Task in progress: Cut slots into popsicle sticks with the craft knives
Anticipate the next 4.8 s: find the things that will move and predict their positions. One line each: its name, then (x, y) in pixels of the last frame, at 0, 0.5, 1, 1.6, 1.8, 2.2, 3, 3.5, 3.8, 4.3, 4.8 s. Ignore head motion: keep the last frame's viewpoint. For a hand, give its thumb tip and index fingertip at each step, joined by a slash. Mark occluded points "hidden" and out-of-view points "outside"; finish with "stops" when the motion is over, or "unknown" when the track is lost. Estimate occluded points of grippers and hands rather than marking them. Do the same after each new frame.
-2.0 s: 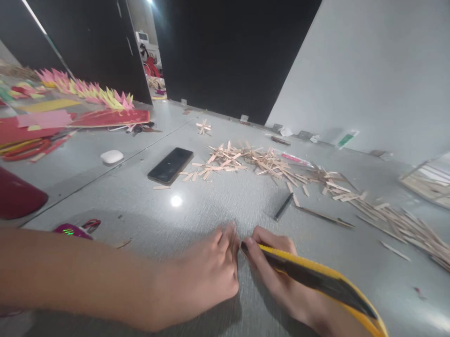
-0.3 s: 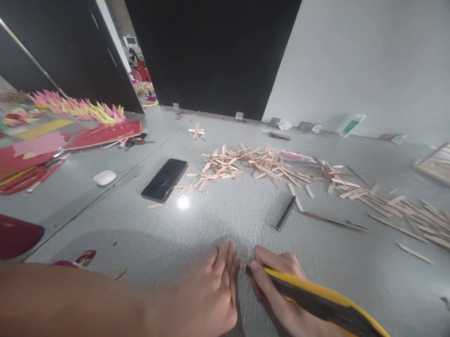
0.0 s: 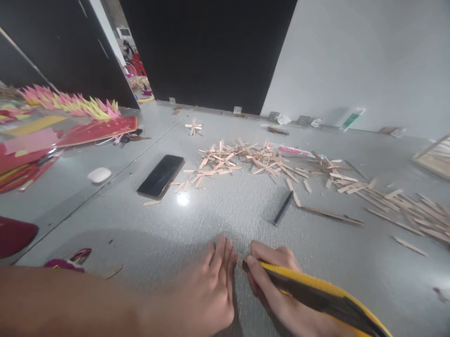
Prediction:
yellow and black utility knife: (316, 294) (317, 293) (317, 290) (314, 285) (314, 286) (313, 305) (333, 298) (334, 274) (319, 276) stops
slotted popsicle stick: (239, 264) (238, 259) hidden hidden hidden (237, 258) (236, 275) (221, 226) (220, 245) stops
left hand: (232, 284)/(237, 259) (226, 285)/(237, 258) (225, 282)/(237, 257) (224, 282)/(236, 256) (224, 283)/(236, 257) (225, 282)/(235, 259) (220, 265)/(232, 261) (226, 240)/(227, 249) (227, 280)/(229, 226) (226, 284)/(231, 224) (232, 281)/(240, 240)
right hand: (248, 255)/(265, 285) (245, 253)/(258, 282) (243, 256)/(258, 279) (242, 258)/(256, 280) (242, 257)/(260, 281) (243, 263)/(256, 285) (252, 250)/(263, 278) (262, 236)/(261, 253) (255, 239)/(260, 258) (258, 244)/(262, 263) (260, 253)/(259, 264)

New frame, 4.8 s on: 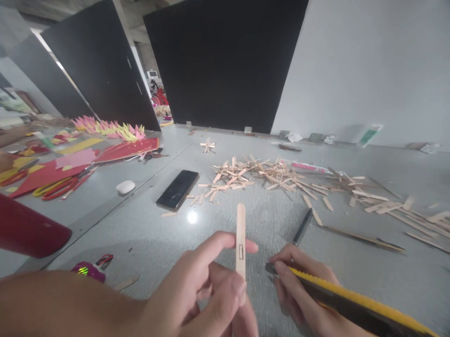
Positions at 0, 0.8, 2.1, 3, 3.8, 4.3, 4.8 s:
yellow and black utility knife: (348, 302) (339, 308) hidden (348, 332) (367, 333) (355, 324) outside
slotted popsicle stick: (241, 252) (246, 266) (263, 284) (263, 281) stops
left hand: (255, 283)/(258, 253) (261, 285)/(261, 293) (238, 295)/(261, 274) (246, 292)/(259, 270) (246, 295)/(258, 272) (246, 297)/(258, 274) (245, 293)/(258, 272)
right hand: (280, 270)/(280, 286) (276, 282)/(267, 275) unknown

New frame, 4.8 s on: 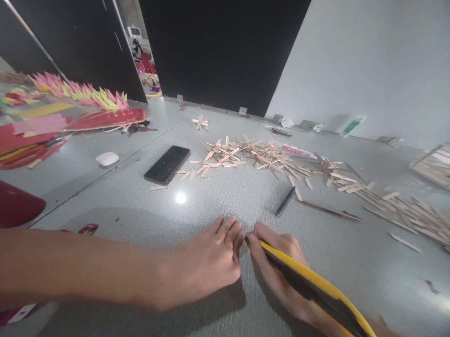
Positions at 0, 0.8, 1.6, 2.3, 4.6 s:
yellow and black utility knife: (309, 285) (334, 269) (336, 247) (323, 248) (285, 196)
slotted popsicle stick: (245, 244) (242, 247) (222, 202) (232, 221) (234, 229)
left hand: (230, 255)/(243, 238) (230, 248)/(237, 240) (224, 198)/(225, 217) (242, 224)/(249, 220) (234, 225)/(232, 241)
right hand: (249, 240)/(261, 258) (258, 230)/(268, 261) (265, 214)/(272, 243) (262, 219)/(269, 246) unknown

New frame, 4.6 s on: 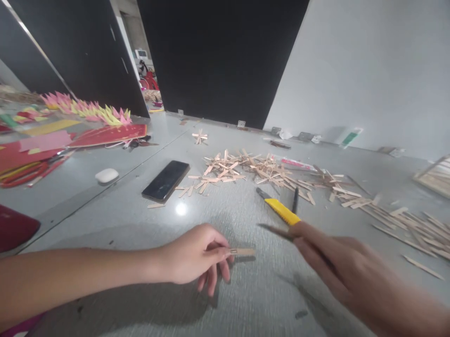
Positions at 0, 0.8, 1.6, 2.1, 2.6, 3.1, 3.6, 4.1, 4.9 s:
slotted popsicle stick: (233, 252) (233, 269) (234, 269) (237, 273) (238, 268) (236, 265) (236, 265) stops
slim brass-colored craft knife: hidden (262, 278) (263, 279) (259, 287) (257, 277) (256, 267) (255, 268) (257, 270) (259, 264)
left hand: (233, 248)/(232, 266) (233, 267)/(227, 286) (233, 267)/(226, 286) (237, 272)/(223, 296) (238, 269)/(224, 296) (238, 268)/(228, 286) (237, 268)/(229, 283) (232, 263)/(229, 281) (232, 260)/(233, 280)

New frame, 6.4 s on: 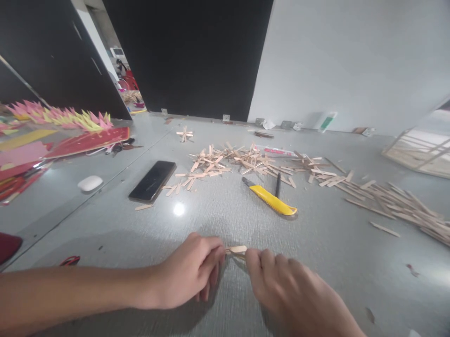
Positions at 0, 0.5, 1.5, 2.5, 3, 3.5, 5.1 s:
slotted popsicle stick: (228, 250) (226, 248) (225, 250) (225, 235) (209, 218) (219, 241) (219, 240)
slim brass-colored craft knife: (245, 258) (240, 251) (241, 256) (256, 242) (255, 231) (255, 252) hidden
left hand: (228, 248)/(218, 274) (228, 247)/(218, 273) (225, 251)/(215, 278) (216, 246)/(223, 251) (202, 222)/(205, 238) (214, 240)/(212, 259) (220, 240)/(210, 261)
right hand: (274, 269)/(262, 272) (268, 261)/(259, 267) (267, 266)/(261, 275) (278, 258)/(252, 239) (282, 254)/(253, 222) (277, 257)/(262, 263) unknown

